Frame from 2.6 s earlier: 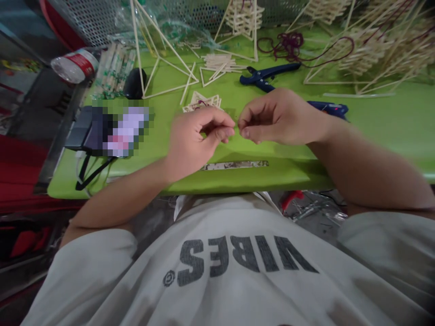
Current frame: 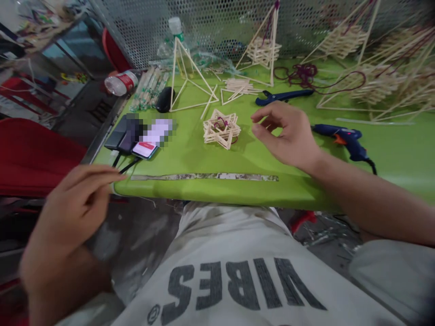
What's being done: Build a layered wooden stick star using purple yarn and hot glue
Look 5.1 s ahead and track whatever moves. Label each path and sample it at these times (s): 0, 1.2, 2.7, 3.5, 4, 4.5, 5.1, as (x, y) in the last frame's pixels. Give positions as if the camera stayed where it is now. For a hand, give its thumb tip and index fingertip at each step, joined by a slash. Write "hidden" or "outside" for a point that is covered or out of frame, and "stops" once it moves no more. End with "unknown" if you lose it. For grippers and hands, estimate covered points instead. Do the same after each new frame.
layered wooden stick star with purple yarn: (222, 129) (228, 116) (240, 118) (238, 114) (236, 112) (236, 111) (241, 118)
left hand: (164, 201)/(167, 152) (224, 136)/(217, 106) (235, 156)/(226, 110) (235, 156)/(217, 110) (233, 151)/(213, 110) (227, 146)/(210, 110) (236, 155)/(222, 111)
right hand: (253, 129)/(251, 125) (249, 129)/(251, 131) (262, 142)/(252, 141) (276, 131)/(267, 136) (301, 106)/(294, 110) (331, 76)/(306, 81) (283, 114)/(282, 112)

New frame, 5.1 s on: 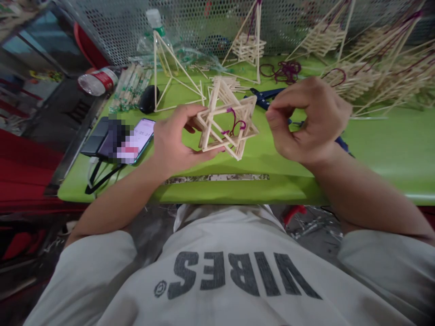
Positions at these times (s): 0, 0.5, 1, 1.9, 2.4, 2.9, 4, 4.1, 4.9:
layered wooden stick star with purple yarn: (228, 119) (232, 131) (239, 149) (243, 150) (242, 153) (236, 141) (221, 116) (221, 117) (227, 127)
left hand: (225, 156)/(208, 112) (228, 170)/(221, 125) (235, 180)/(233, 139) (233, 177)/(231, 139) (230, 180)/(230, 140) (229, 170)/(224, 130) (220, 149)/(202, 110) (220, 148)/(203, 111) (221, 151)/(209, 118)
right hand: (269, 113)/(268, 111) (253, 136)/(256, 129) (247, 139)/(253, 151) (351, 23)/(346, 70) unknown

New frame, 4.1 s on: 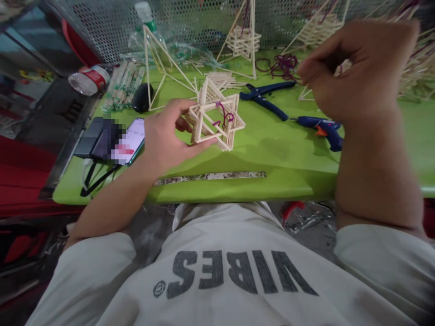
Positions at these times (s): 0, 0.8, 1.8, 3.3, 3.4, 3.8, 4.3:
layered wooden stick star with purple yarn: (215, 114) (222, 124) (220, 112) (212, 98) (213, 98) (216, 103) (206, 94)
left hand: (215, 146)/(196, 108) (217, 149)/(204, 116) (213, 154)/(192, 107) (198, 110)/(192, 105) (198, 111)/(191, 105) (207, 123)/(190, 103) (193, 115)/(182, 98)
right hand: (298, 65)/(298, 70) (295, 81)/(284, 36) (269, 98)/(269, 96) (280, 132)/(235, 137) (280, 132)/(235, 137) (229, 147)/(229, 158) (276, 87)/(267, 123)

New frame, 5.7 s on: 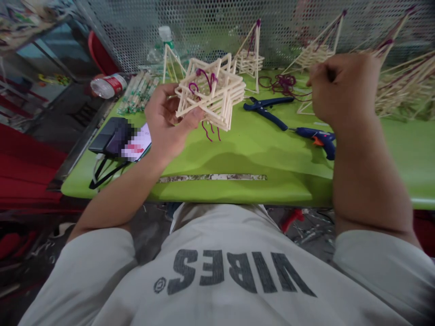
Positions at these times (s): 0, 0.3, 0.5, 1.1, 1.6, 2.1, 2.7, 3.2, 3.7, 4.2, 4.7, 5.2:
layered wooden stick star with purple yarn: (210, 91) (211, 92) (218, 104) (231, 141) stops
left hand: (199, 112)/(185, 95) (198, 114)/(186, 95) (211, 122)/(199, 103) (215, 163)/(212, 129) (232, 169)/(238, 150) (225, 182)/(213, 173) (194, 133)/(203, 132) (151, 100)/(175, 112) (143, 86)/(171, 119) (229, 154)/(236, 150) (227, 155)/(225, 157) (218, 143)/(219, 147)

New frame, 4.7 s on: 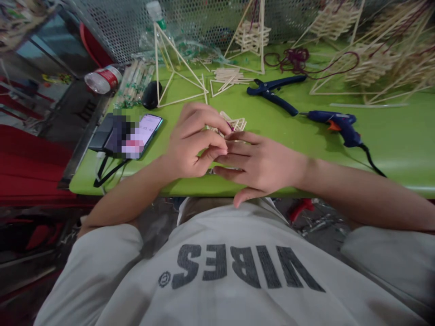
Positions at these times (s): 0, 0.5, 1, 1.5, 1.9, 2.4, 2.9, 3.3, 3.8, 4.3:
left hand: (226, 148)/(224, 150) (214, 135)/(217, 139) (242, 175)/(250, 164) (249, 181)/(250, 181) (234, 151)/(221, 161) (225, 136)/(219, 137) (218, 119)/(217, 131) (228, 131)/(219, 132) (223, 141)/(231, 139) (209, 73)/(210, 41)
right hand: (232, 208)/(217, 170) (225, 213)/(218, 182) (223, 218)/(221, 192) (225, 228)/(218, 200) (224, 231)/(220, 202) (242, 213)/(242, 181) (248, 163)/(248, 138) (248, 159)/(245, 138) (239, 169)/(246, 158) (243, 135)/(247, 129)

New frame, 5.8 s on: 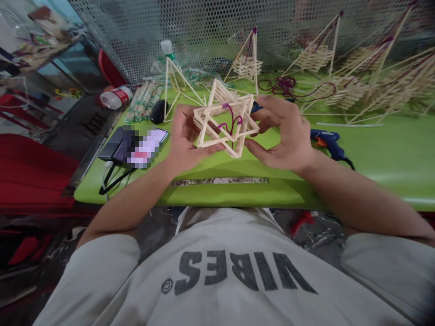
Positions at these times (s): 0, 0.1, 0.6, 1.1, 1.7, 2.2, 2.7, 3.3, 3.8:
layered wooden stick star with purple yarn: (226, 118) (225, 117) (225, 114) (230, 125) (238, 145) (221, 117) (231, 128) (224, 119) (227, 123)
left hand: (222, 154)/(201, 118) (217, 149)/(197, 120) (208, 125)/(217, 120) (217, 147)/(205, 124) (226, 157)/(217, 136) (203, 137)/(204, 116) unknown
right hand: (247, 141)/(251, 100) (247, 141)/(257, 99) (223, 153)/(215, 140) (242, 136)/(247, 138) (258, 136)/(252, 138) (237, 139)/(230, 125) (226, 152)/(233, 160) (237, 146)/(242, 165) (229, 160)/(239, 168)

